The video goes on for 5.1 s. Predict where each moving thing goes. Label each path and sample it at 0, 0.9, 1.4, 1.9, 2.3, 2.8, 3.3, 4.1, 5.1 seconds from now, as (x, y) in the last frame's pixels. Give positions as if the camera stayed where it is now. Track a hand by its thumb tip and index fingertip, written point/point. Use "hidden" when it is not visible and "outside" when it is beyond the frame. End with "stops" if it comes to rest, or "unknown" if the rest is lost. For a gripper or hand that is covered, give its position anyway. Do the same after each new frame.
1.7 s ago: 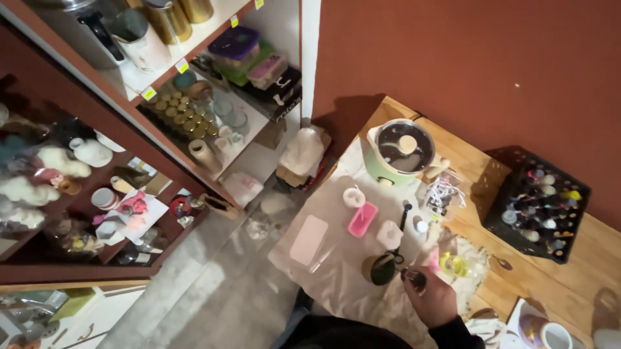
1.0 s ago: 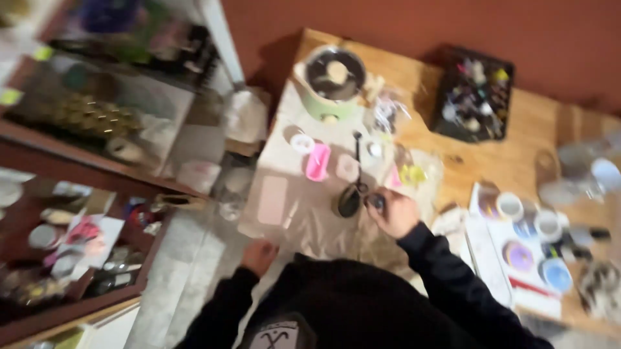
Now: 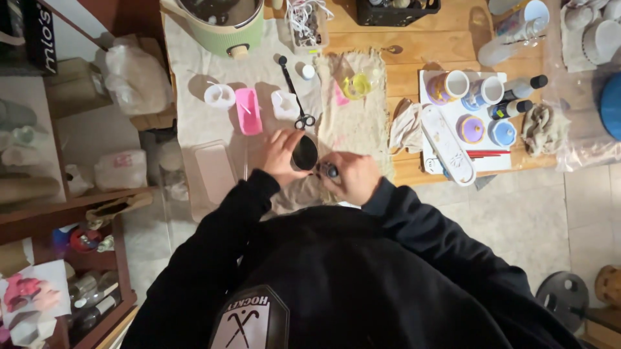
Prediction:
digital probe thermometer: (329, 171) (342, 187) (342, 186) (340, 190) (340, 190) (342, 187) (341, 188) (341, 182) (347, 198)
right hand: (325, 177)/(326, 164) (332, 191)/(336, 176) (333, 190)/(338, 177) (333, 191)/(338, 177) (334, 191)/(338, 178) (335, 190)/(338, 176) (335, 192)/(337, 177) (336, 190)/(338, 177) (343, 198)/(346, 187)

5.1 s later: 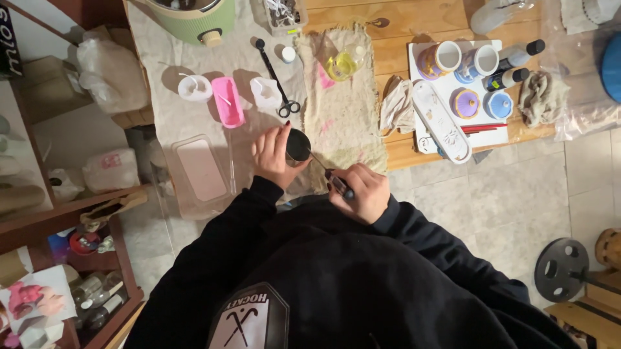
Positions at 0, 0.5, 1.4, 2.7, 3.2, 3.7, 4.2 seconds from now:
metal cup of dark liquid: (297, 146) (290, 142) (348, 138) stops
digital probe thermometer: (338, 184) (388, 159) (380, 138) stops
wooden stirring stick: hidden (280, 137) (343, 131) (356, 139) (363, 138) (361, 127) (358, 133)
left hand: (308, 156)/(289, 124) (304, 152)/(279, 120) (358, 151)/(356, 111) (327, 173)/(330, 144) (327, 174)/(329, 144) (327, 173)/(329, 144) (328, 174)/(326, 139)
right hand: (334, 185)/(336, 173) (388, 167)/(387, 155) (402, 143)/(405, 132) (369, 134)/(368, 129) (374, 138)/(372, 133) (373, 132)/(371, 127) (366, 139)/(368, 135)

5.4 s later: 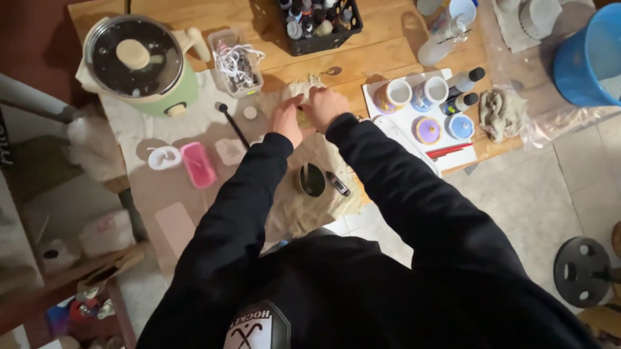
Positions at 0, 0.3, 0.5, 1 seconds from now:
right hand: (302, 108)/(314, 99) (303, 113)/(309, 101) (306, 118)/(302, 102) (315, 115)/(305, 87)

